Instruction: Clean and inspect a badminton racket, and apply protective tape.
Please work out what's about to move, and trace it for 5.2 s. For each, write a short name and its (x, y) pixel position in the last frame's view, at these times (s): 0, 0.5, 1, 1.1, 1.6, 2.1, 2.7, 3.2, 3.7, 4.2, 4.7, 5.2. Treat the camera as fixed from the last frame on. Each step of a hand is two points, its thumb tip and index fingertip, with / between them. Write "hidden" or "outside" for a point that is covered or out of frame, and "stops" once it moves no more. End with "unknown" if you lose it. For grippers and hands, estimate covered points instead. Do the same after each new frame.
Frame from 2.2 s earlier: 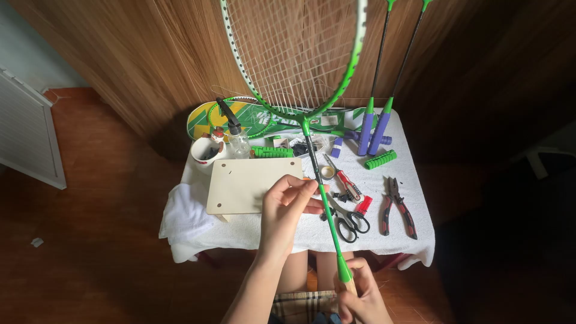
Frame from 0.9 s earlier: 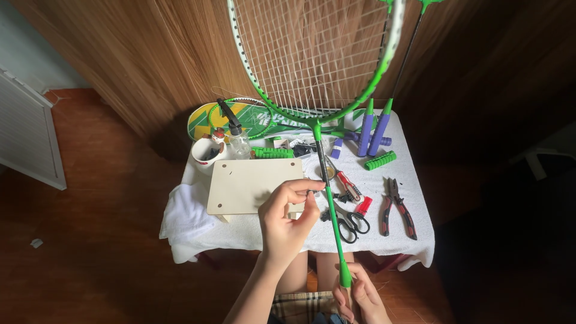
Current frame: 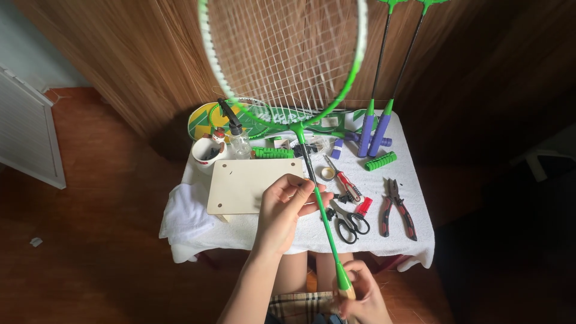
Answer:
green and white badminton racket: (299, 131) (304, 133) (312, 132) (323, 128) (323, 128) (321, 130) (311, 138) (308, 140) (301, 142) (294, 140) (309, 135) (303, 144)
strip of black tape: (311, 183) (313, 180) (315, 179) (321, 180) (322, 179) (320, 189) (313, 185) (315, 184) (310, 183) (300, 179) (311, 181) (306, 180)
left hand: (309, 184)/(312, 188) (306, 180)/(310, 181) (304, 180)/(304, 185) (310, 187)/(310, 189) (314, 188)/(306, 191) (320, 200)/(326, 183) (316, 197)/(314, 175) (312, 192)/(317, 182) (305, 187)/(311, 184) (297, 180)/(302, 175) (299, 187)/(302, 183) (301, 184)/(299, 183)
right hand: (334, 309)/(342, 270) (356, 273)/(339, 260) (360, 272)/(335, 262) (363, 273)/(337, 264) (363, 276)/(336, 268) (363, 276)/(336, 269) (361, 280)/(335, 275) (360, 281)/(335, 275) (350, 290)/(332, 277) (339, 287)/(330, 266) (366, 281)/(336, 273) (365, 284)/(335, 282)

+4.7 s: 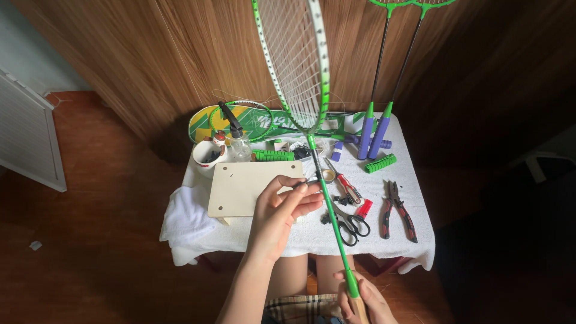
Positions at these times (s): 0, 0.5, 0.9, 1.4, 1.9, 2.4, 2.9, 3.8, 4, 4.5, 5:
green and white badminton racket: (310, 138) (303, 146) (314, 141) (305, 145) (304, 152) (294, 153) (322, 146) (309, 149) (310, 149) (303, 152) (308, 152)
left hand: (299, 188)/(302, 185) (302, 185)/(299, 185) (303, 193)/(309, 175) (310, 198)/(305, 176) (305, 192)/(310, 187) (300, 182)/(304, 182) (303, 182)/(311, 183) (307, 189)/(308, 177) (312, 192)/(309, 172) (306, 184)/(307, 185) (303, 182)/(307, 182)
right hand: (366, 283)/(336, 275) (365, 286)/(335, 283) (367, 285)/(337, 281) (364, 286)/(335, 285) (347, 283)/(331, 266) (341, 293)/(339, 276) (358, 287)/(345, 267) (354, 289)/(341, 273) (354, 290)/(342, 274) (354, 273)/(336, 261) (343, 288)/(342, 269)

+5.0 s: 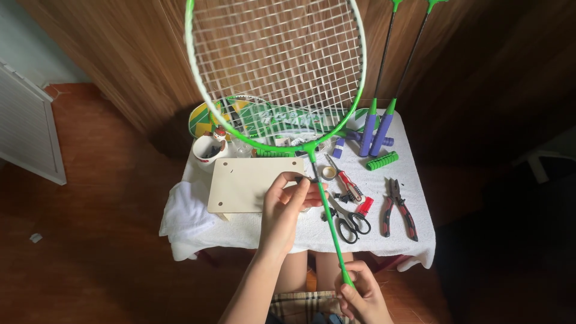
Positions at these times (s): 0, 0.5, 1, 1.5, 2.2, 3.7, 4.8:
green and white badminton racket: (311, 149) (317, 148) (306, 151) (300, 154) (312, 157) (308, 158) (306, 159)
strip of black tape: (310, 179) (318, 179) (315, 180) (309, 182) (315, 181) (307, 189) (303, 189)
left hand: (306, 181)/(310, 181) (318, 186)/(312, 170) (317, 194)/(309, 187) (313, 192)/(302, 188) (313, 188)/(315, 190) (319, 195)/(297, 192) (315, 194)/(300, 190)
right hand: (344, 286)/(343, 268) (347, 283)/(352, 265) (344, 280)/(352, 265) (341, 286)/(346, 269) (354, 288)/(343, 275) (357, 295)/(346, 281) (357, 295)/(346, 281)

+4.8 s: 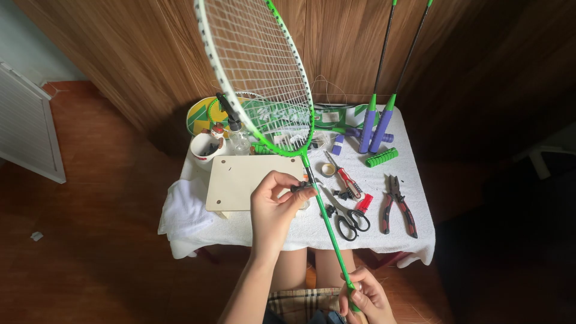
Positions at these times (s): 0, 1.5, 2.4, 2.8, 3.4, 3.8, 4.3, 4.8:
green and white badminton racket: (304, 156) (313, 154) (309, 157) (325, 154) (316, 157) (312, 159) (300, 159) (313, 153)
strip of black tape: (301, 186) (310, 184) (310, 178) (316, 176) (308, 183) (308, 187) (296, 188) (312, 178)
left hand: (313, 191)/(297, 188) (301, 187)/(311, 175) (305, 176)/(307, 176) (304, 190)/(306, 167) (314, 186)/(309, 175) (314, 189)/(308, 184) (306, 189)/(297, 188) (309, 187)/(310, 171)
right hand: (356, 291)/(345, 277) (351, 280)/(337, 271) (347, 286)/(338, 268) (357, 281)/(345, 264) (352, 284)/(348, 266) (351, 283)/(348, 266) (343, 284)/(338, 268) (348, 283)/(345, 266)

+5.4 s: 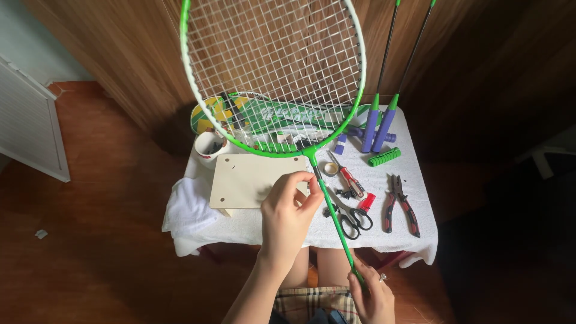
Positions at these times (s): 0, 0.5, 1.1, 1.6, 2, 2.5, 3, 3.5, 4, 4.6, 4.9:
green and white badminton racket: (311, 154) (312, 155) (310, 156) (319, 164) (333, 154) (324, 161) (316, 162) (320, 163) (332, 159) (340, 162) (340, 166)
strip of black tape: (317, 176) (317, 182) (316, 186) (320, 191) (327, 175) (320, 183) (322, 180) (326, 179) (336, 178) (344, 177) (343, 180)
left hand: (318, 189)/(309, 179) (313, 183)/(311, 180) (308, 176)/(312, 182) (311, 183)/(323, 183) (335, 223)/(349, 228) (317, 226)/(324, 239) (313, 230)/(318, 240) (316, 231)/(321, 238) (319, 217)/(326, 226) (330, 220)/(341, 224) (330, 223)/(341, 226)
right hand: (351, 275)/(356, 261) (350, 280)/(347, 265) (348, 284)/(342, 266) (364, 297)/(346, 287) (342, 282)/(329, 274) (344, 189)/(335, 170) (331, 185)/(324, 173) (331, 182)/(331, 171) (348, 183)/(351, 171) (354, 178)/(349, 175) (350, 180)/(342, 176)

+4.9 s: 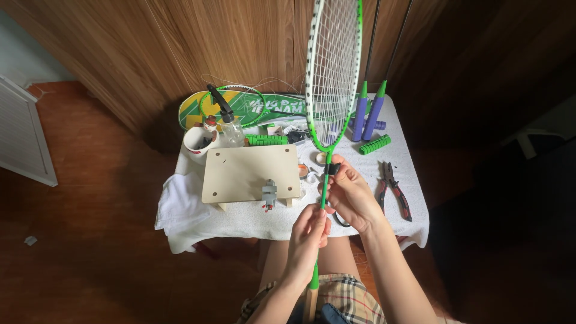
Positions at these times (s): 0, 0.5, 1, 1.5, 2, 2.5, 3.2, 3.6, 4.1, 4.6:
green and white badminton racket: (329, 154) (320, 154) (315, 161) (318, 154) (316, 157) (320, 154) (321, 156) (319, 158) (240, 167) (244, 174)
strip of black tape: (333, 168) (324, 168) (320, 177) (325, 172) (321, 174) (322, 172) (325, 172) (325, 172) (339, 181) (339, 179)
left hand: (322, 211)/(333, 213) (322, 213)/(329, 215) (311, 203)/(320, 215) (315, 200)/(323, 207) (316, 202)/(325, 207) (313, 194)/(327, 200) (320, 196)/(323, 199) (317, 195)/(318, 201) (253, 205)/(260, 204) (253, 210)/(263, 210)
right hand: (341, 168)/(333, 164) (329, 172)/(323, 166) (325, 181)/(321, 180) (333, 175)/(323, 172) (332, 173)/(322, 174) (328, 174)/(322, 171) (332, 172)/(321, 167) (334, 172)/(325, 171) (345, 186)/(344, 183) (332, 198)/(330, 191)

